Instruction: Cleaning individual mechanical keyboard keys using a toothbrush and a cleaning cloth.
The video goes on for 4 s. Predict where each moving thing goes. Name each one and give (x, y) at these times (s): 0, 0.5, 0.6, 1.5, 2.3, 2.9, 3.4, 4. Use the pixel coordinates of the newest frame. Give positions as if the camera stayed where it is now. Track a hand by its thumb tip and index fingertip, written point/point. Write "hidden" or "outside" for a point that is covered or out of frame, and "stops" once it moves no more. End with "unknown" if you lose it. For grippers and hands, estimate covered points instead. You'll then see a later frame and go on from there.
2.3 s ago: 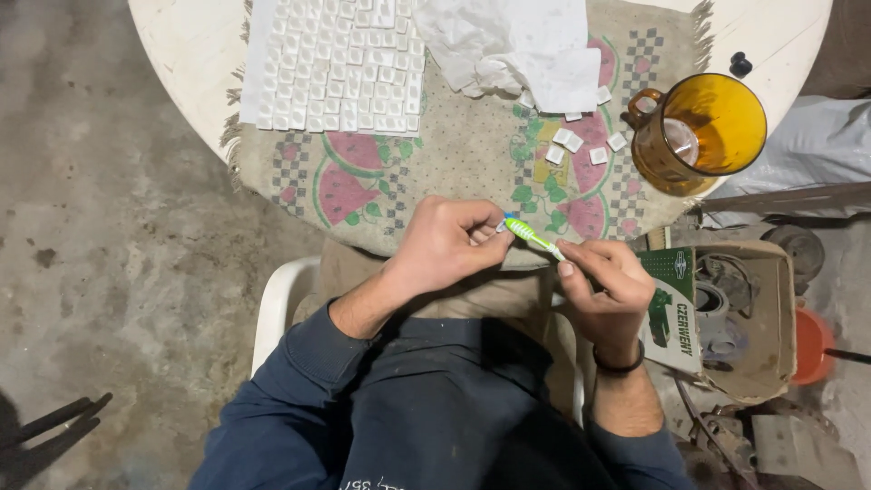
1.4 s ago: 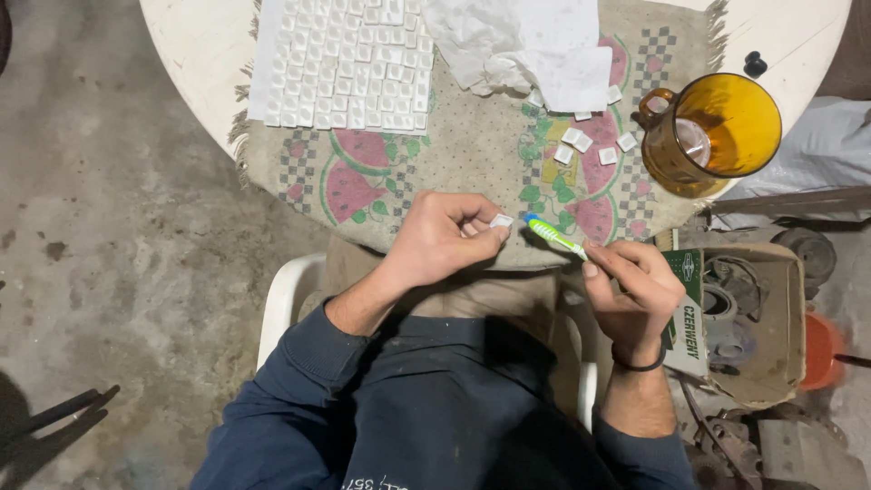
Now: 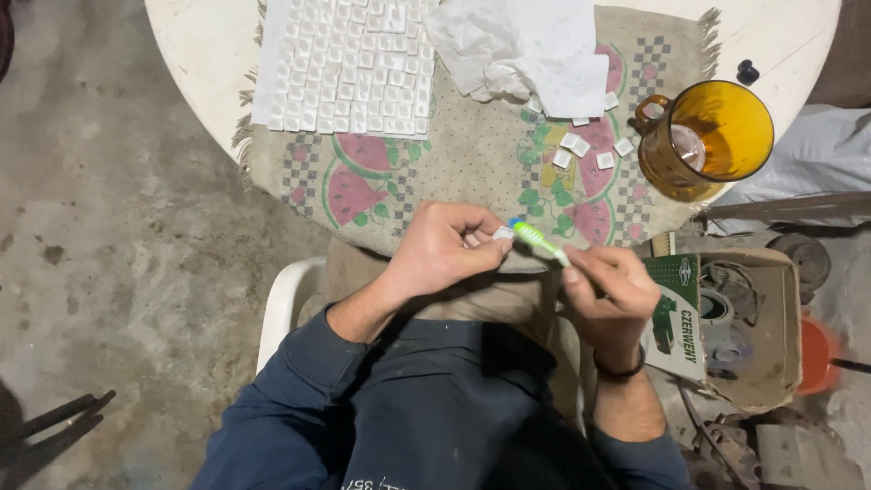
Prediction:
green and white toothbrush: (562, 257) (555, 251) (564, 253) (576, 246) (581, 220) stops
white paper cleaning cloth: (519, 53) (519, 53) (519, 53) (519, 53) (519, 53) (535, 32) (503, 315) (486, 289)
white keycap: (502, 233) (499, 232) (501, 233) (498, 230) (464, 198) (411, 197) hidden hidden
left hand: (504, 245)/(500, 242) (501, 243)/(496, 239) (502, 243)/(498, 240) (502, 240)/(500, 236) (460, 211)/(476, 198) (412, 215)/(419, 189) (475, 279)/(500, 249) (486, 267)/(498, 242)
right hand: (572, 262)/(577, 243) (569, 263)/(574, 247) (571, 262)/(576, 248) (577, 257)/(583, 244) (586, 147)/(597, 111) (554, 26)/(566, 7) (530, 284)/(548, 239) (508, 274)/(520, 262)

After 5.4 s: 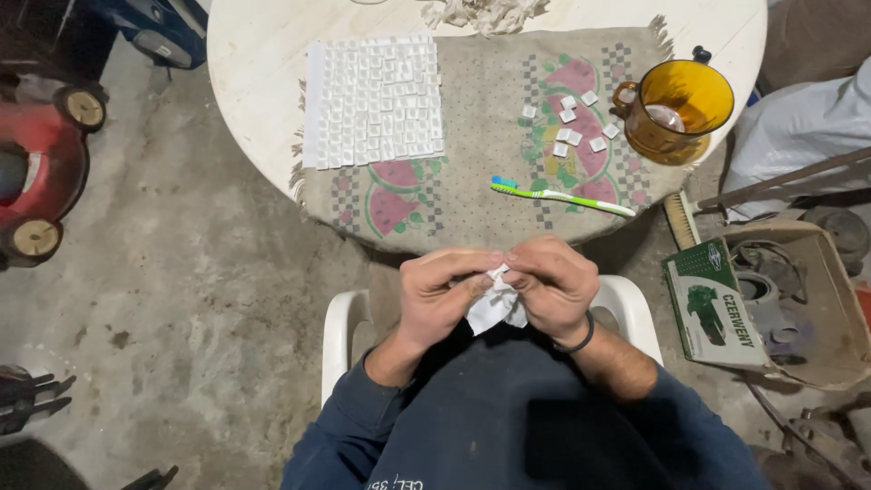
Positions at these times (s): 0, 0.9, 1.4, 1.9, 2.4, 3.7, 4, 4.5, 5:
white paper cleaning cloth: (497, 299) (493, 310) (487, 309) (488, 299) (485, 251) (463, 239) (457, 235) (438, 224) (430, 245)
left hand: (487, 277)/(491, 259) (472, 290)/(479, 274) (470, 283)/(481, 268) (474, 273)/(483, 260) (464, 260)/(463, 207) (431, 231)/(439, 180) (426, 214)/(427, 169) (390, 200)/(396, 173) (431, 210)/(407, 154)
right hand: (501, 279)/(513, 260) (497, 288)/(499, 271) (497, 274)/(495, 262) (495, 270)/(500, 255) (494, 261)/(504, 238) (504, 184)/(507, 192) (502, 192)/(507, 170) (494, 212)/(493, 176) (466, 215)/(479, 199)

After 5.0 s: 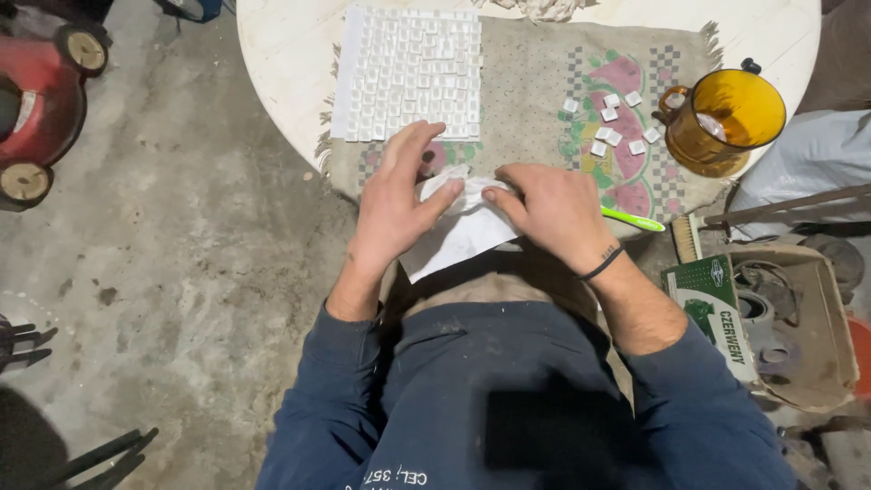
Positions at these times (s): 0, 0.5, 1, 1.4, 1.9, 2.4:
white paper cleaning cloth: (460, 226) (461, 224) (448, 229) (460, 236) (469, 264) (426, 238)
white keycap: hidden hidden hidden (517, 207) (443, 112) hidden
left hand: (456, 188)/(438, 126) (439, 184)/(442, 163) (429, 194)/(431, 173) (425, 223)/(424, 201) (419, 284)/(427, 260) (402, 238)/(395, 221)
right hand: (489, 197)/(503, 181) (499, 203)/(502, 183) (453, 217)/(454, 193) (523, 215)/(519, 183) (450, 119)/(454, 104) (456, 238)/(439, 218)

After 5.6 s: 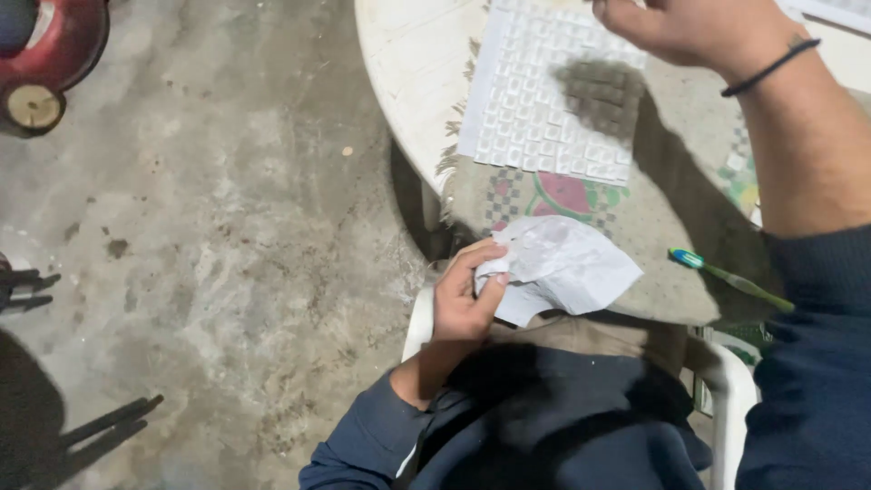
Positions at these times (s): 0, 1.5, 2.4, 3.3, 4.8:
green and white toothbrush: (732, 279) outside outside outside outside
white paper cleaning cloth: (558, 268) outside stops
left hand: (501, 278)/(499, 253) (771, 170)/(783, 154) (813, 213)/(818, 197) (818, 207)/(819, 180) (834, 233)/(827, 209)
right hand: (599, 29)/(599, 16) outside outside (852, 296)/outside (832, 300)/(865, 281)

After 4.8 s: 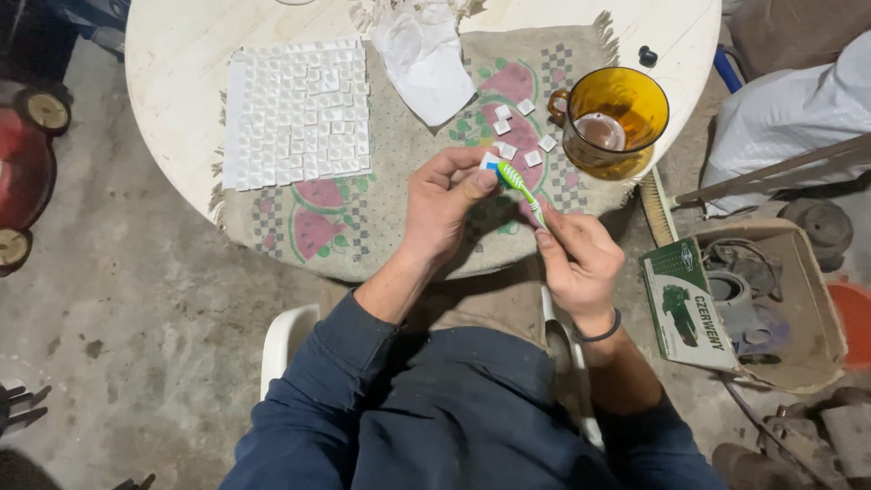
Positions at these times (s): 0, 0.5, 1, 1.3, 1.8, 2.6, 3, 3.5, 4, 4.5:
green and white toothbrush: (531, 203) (532, 215) (525, 231) (522, 235) (525, 222) (523, 211) (509, 216) (499, 225) (500, 219) (490, 221)
white keycap: (489, 162) (492, 180) (467, 214) (465, 224) (472, 197) (472, 183) (463, 174) (454, 179) (453, 185) (442, 176)
left hand: (487, 175)/(489, 155) (491, 191)/(486, 173) (468, 225)/(469, 199) (465, 236)/(466, 213) (474, 211)/(484, 190) (459, 183)/(479, 173) (461, 182)/(482, 157) (445, 181)/(461, 160) (444, 192)/(466, 163) (432, 183)/(448, 157)
right hand: (542, 232)/(549, 206) (541, 239)/(548, 218) (545, 246)/(540, 227) (542, 252)/(536, 233) (533, 240)/(539, 224) (531, 235)/(541, 217) (519, 237)/(524, 220) (508, 246)/(515, 227) (506, 240)/(513, 219) (503, 243)/(506, 223)

